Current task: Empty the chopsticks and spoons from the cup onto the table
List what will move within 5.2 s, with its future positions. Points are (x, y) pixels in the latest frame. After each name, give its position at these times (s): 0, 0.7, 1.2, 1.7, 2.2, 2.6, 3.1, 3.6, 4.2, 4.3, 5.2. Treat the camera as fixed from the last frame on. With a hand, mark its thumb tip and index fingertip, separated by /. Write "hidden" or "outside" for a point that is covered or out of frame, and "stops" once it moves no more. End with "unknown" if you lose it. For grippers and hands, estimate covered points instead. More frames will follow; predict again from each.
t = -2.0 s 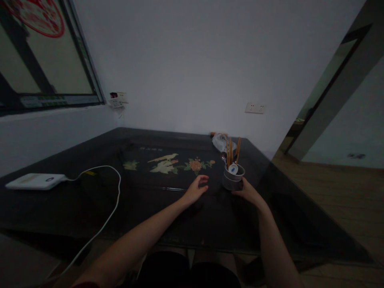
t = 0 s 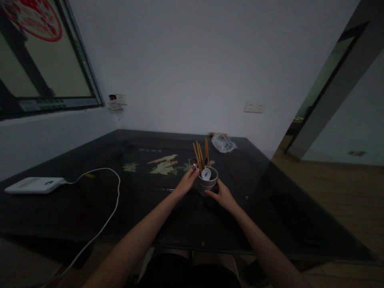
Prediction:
metal utensil cup: (208, 180) (204, 184) stops
bunch of chopsticks with a metal spoon: (199, 158) (194, 160) (193, 161) (194, 160) (196, 162) (198, 160) (193, 152) (183, 133) (156, 161) (155, 170) (154, 180)
left hand: (200, 169)/(203, 165) (204, 173)/(204, 170) (203, 173)/(202, 171) (201, 173)/(201, 175) (199, 169)/(200, 174) (199, 167)/(201, 171) (197, 154)/(200, 156) (187, 131)/(191, 134) (159, 156)/(161, 159) (159, 164)/(160, 167) (160, 172)/(158, 172)

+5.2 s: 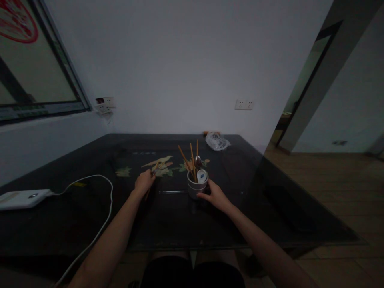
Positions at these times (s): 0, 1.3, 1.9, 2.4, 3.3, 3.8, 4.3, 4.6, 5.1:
left hand: (155, 175)/(153, 175) (151, 178)/(148, 173) (150, 176)/(147, 174) (145, 175)/(144, 172) (147, 176)/(144, 172) (153, 168)/(150, 162) (184, 181)/(183, 169) (189, 198)/(189, 175) (195, 202)/(193, 180)
right hand: (198, 195)/(200, 179) (198, 195)/(200, 179) (198, 195)/(200, 179) (198, 194)/(200, 181) (198, 195)/(200, 180) (201, 198)/(201, 179) (216, 171)/(212, 170) (203, 169)/(201, 163) (193, 173)/(192, 166)

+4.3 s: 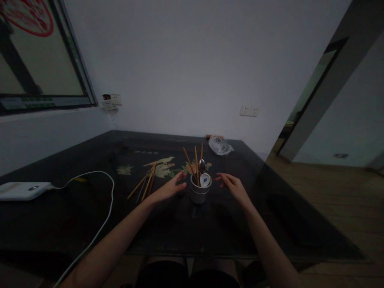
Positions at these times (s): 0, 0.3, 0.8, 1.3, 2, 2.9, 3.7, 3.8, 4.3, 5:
left hand: (188, 184)/(187, 171) (192, 202)/(193, 177) (197, 206)/(196, 183) (201, 201)/(197, 180) stops
right hand: (221, 176)/(216, 174) (208, 173)/(205, 166) (198, 177)/(196, 169) (195, 176)/(194, 172) (195, 178)/(195, 174) (200, 177)/(202, 179) (197, 179)/(198, 178) stops

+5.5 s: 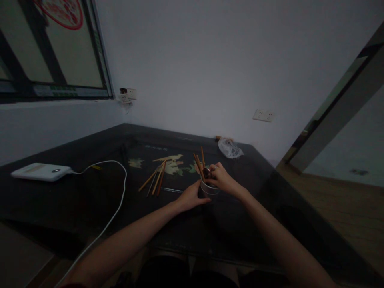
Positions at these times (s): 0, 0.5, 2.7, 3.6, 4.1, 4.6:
few chopsticks with a metal spoon: (204, 168) (207, 167) (166, 170) (170, 175) stops
left hand: (210, 201)/(208, 182) (210, 201)/(208, 182) (211, 203)/(208, 181) (209, 203)/(207, 183) (208, 201)/(207, 181) (206, 183)/(204, 171)
right hand: (204, 181)/(207, 183) (206, 176)/(207, 180) (168, 174)/(169, 172) (152, 178)/(151, 174) (239, 175)/(235, 172) (225, 186)/(223, 182)

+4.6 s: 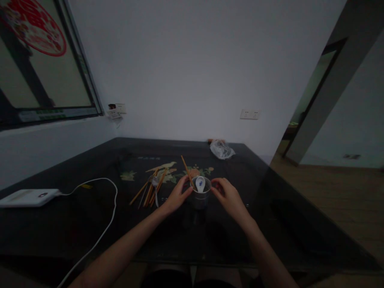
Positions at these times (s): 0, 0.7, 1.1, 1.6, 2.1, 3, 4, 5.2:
single wooden chopstick: (187, 170) (201, 169) (208, 170) (211, 170) (204, 163) (183, 161) (143, 182) hidden
left hand: (193, 187)/(192, 175) (204, 188)/(204, 181) (206, 188)/(205, 186) (207, 187)/(206, 188) (204, 176)/(203, 177) (183, 165)/(179, 168) (148, 179)/(141, 179) (202, 180)/(201, 176)
right hand: (212, 188)/(210, 184) (202, 208)/(206, 186) (201, 207)/(204, 184) (201, 203)/(203, 185) (201, 203)/(204, 185) (202, 203)/(204, 187) (202, 203)/(204, 189) (199, 206)/(202, 187)

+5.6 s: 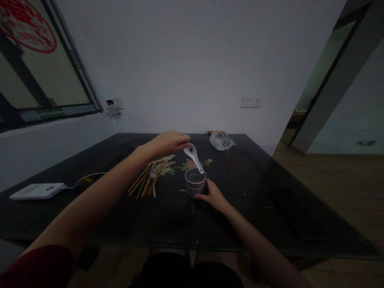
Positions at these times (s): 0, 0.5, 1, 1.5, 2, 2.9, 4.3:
metal utensil cup: (195, 184) (196, 184) (196, 184) (196, 183) (196, 183) (196, 183) (171, 161)
white ceramic spoon: (193, 156) (152, 155) (134, 176) (140, 177) (141, 176) (144, 178) (144, 178)
left hand: (188, 147)/(183, 148) (147, 148)/(143, 152) (133, 169)/(126, 171) (142, 170)/(139, 171) (144, 172)/(143, 171) (147, 172)/(144, 169) (175, 172)/(168, 158)

